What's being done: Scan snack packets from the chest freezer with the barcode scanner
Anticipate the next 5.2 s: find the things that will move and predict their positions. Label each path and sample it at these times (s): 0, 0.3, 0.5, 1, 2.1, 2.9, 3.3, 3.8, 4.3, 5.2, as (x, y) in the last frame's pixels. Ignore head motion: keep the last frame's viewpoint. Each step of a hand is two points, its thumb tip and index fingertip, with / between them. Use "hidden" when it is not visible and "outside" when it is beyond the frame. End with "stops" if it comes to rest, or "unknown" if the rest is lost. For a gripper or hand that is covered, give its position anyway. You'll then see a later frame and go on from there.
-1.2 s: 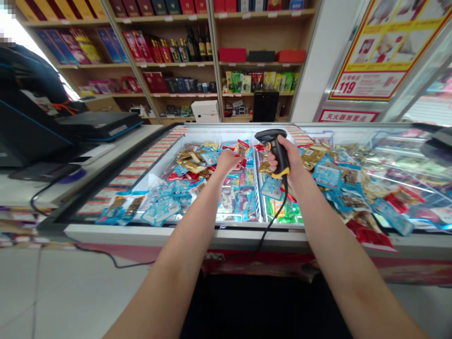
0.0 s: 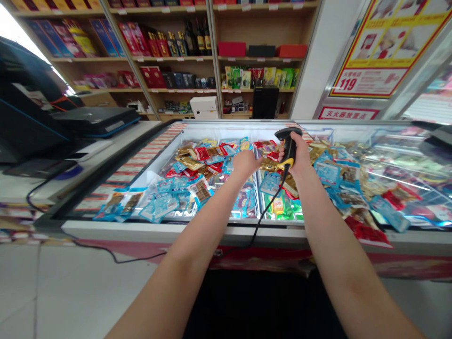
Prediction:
black and yellow barcode scanner: (289, 146) (290, 145) (288, 145) (272, 151) (271, 152) (276, 149) (278, 147) (278, 148) (274, 150) (271, 153)
gold foil snack packet: (267, 164) (263, 162) (261, 160) (237, 152) (233, 148) (231, 193) stops
gold foil snack packet: hidden hidden hidden hidden hidden (264, 166) (267, 168) (264, 165) (247, 151) (240, 151)
right hand: (292, 129)/(283, 140) (293, 128)/(282, 139) (291, 128)/(281, 139) (270, 135)/(265, 147) (267, 138)/(263, 150) (273, 133)/(266, 146) (276, 131)/(268, 143) (276, 132)/(268, 143) (272, 135)/(265, 146) (267, 138)/(262, 150)

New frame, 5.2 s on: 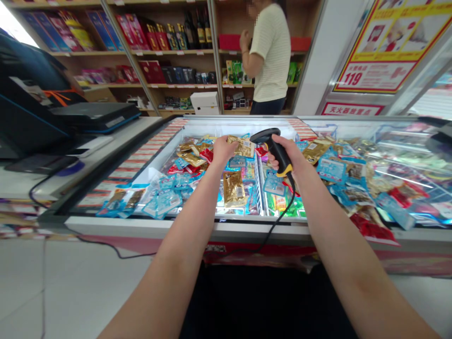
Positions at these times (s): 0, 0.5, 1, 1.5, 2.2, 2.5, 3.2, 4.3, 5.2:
black and yellow barcode scanner: (275, 149) (276, 148) (278, 147) (282, 147) (288, 146) (286, 146) (285, 146) stops
gold foil snack packet: (242, 147) (242, 147) (225, 151) (205, 157) stops
red snack packet: hidden hidden (265, 150) (265, 150) (265, 150) (268, 150) (270, 148) (254, 138) (253, 139)
right hand: (271, 133)/(266, 146) (273, 132)/(267, 145) (275, 130)/(269, 143) (280, 133)/(274, 143) (288, 131)/(283, 140) (287, 132)/(280, 140) (284, 131)/(279, 141) (282, 129)/(276, 141) unknown

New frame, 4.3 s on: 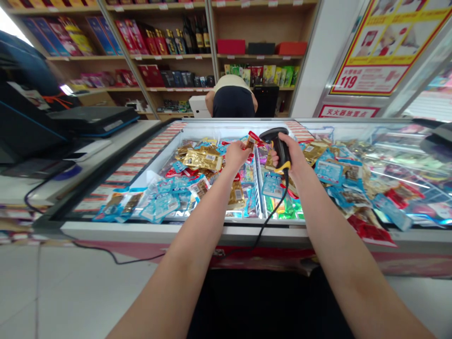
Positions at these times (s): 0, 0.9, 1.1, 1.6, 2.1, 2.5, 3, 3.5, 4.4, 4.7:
black and yellow barcode scanner: (280, 147) (280, 148) (279, 148) (279, 148) (278, 149) (280, 148) (278, 149) (289, 144) (290, 145) (286, 145)
red snack packet: (252, 141) (251, 142) (250, 142) (250, 142) (249, 143) (249, 143) (248, 145) (231, 150) (199, 159) (199, 159)
left hand: (248, 151)/(246, 151) (247, 153)/(245, 153) (247, 153)/(244, 153) (247, 153)/(244, 153) (246, 152)/(244, 152) (246, 153)/(244, 151) (246, 151)/(244, 152) (212, 139)/(206, 129) (265, 149)/(261, 146) unknown

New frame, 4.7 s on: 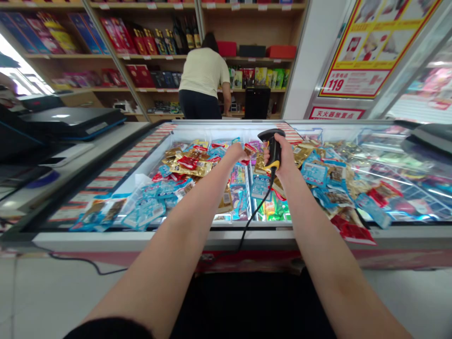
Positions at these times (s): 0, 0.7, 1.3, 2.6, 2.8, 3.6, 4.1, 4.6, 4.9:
red snack packet: (251, 148) (233, 152) (233, 153) (196, 145) (195, 160) stops
light blue snack packet: (261, 186) (261, 186) (261, 186) (261, 186) (261, 186) (263, 180) (246, 175) (237, 161) (231, 152)
right hand: (276, 134)/(267, 142) (265, 135)/(254, 145) (262, 136)/(257, 146) (267, 133)/(259, 144) (268, 131)/(260, 143) (286, 127)/(274, 135) (280, 129)/(268, 138) (270, 131)/(260, 143) (261, 138)/(255, 150)

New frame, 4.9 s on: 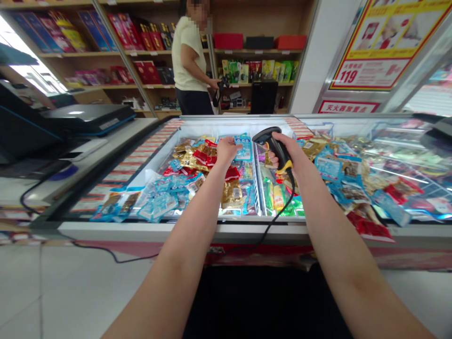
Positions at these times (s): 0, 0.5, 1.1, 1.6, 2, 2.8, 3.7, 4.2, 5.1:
black and yellow barcode scanner: (277, 147) (273, 151) (274, 152) (275, 150) (285, 143) (288, 141) (286, 142) (277, 147) (274, 149)
light blue snack packet: (241, 147) (239, 144) (238, 144) (219, 137) (212, 142) (197, 153) stops
gold foil snack packet: (272, 154) (272, 154) (272, 154) (272, 154) (272, 154) (272, 154) (261, 150) (243, 139) (240, 141)
left hand: (243, 147)/(238, 144) (238, 144)/(235, 141) (238, 144)/(234, 140) (216, 132)/(215, 131) (206, 132)/(192, 119) (272, 164)/(270, 164) (257, 157)/(254, 150) (238, 139)/(239, 142) (235, 140)/(235, 143)
right hand: (271, 132)/(265, 144) (266, 136)/(264, 148) (265, 137)/(264, 149) (268, 132)/(265, 145) (283, 125)/(276, 139) (289, 122)/(277, 134) (286, 125)/(275, 136) (272, 131)/(267, 143) (266, 134)/(263, 147)

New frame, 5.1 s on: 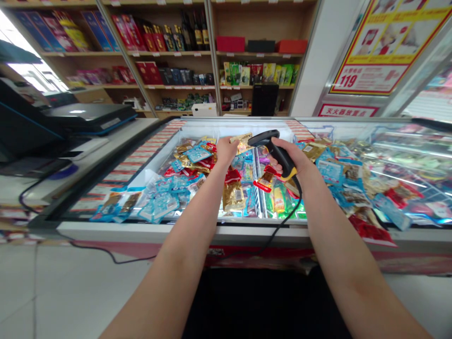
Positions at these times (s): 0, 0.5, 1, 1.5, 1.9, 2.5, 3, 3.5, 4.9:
black and yellow barcode scanner: (276, 152) (279, 148) (281, 146) (291, 143) (294, 142) (292, 143) (278, 150) (274, 152) (288, 143)
gold foil snack packet: (242, 143) (237, 139) (213, 143) (188, 147) stops
red snack packet: (266, 180) (266, 180) (266, 180) (266, 180) (266, 180) (257, 161) (239, 141) (237, 141) hidden
left hand: (237, 141)/(237, 145) (229, 136)/(230, 140) (190, 132)/(176, 122) (269, 167)/(265, 160) (272, 186)/(266, 173) (255, 163)/(253, 162) (240, 144)/(235, 143) (237, 143)/(234, 142) unknown
right hand: (269, 137)/(265, 149) (273, 130)/(267, 144) (278, 128)/(269, 142) (293, 126)/(281, 136) (298, 125)/(286, 134) (294, 126)/(282, 136) (273, 136)/(267, 147) (268, 140)/(264, 152) (288, 125)/(278, 138)

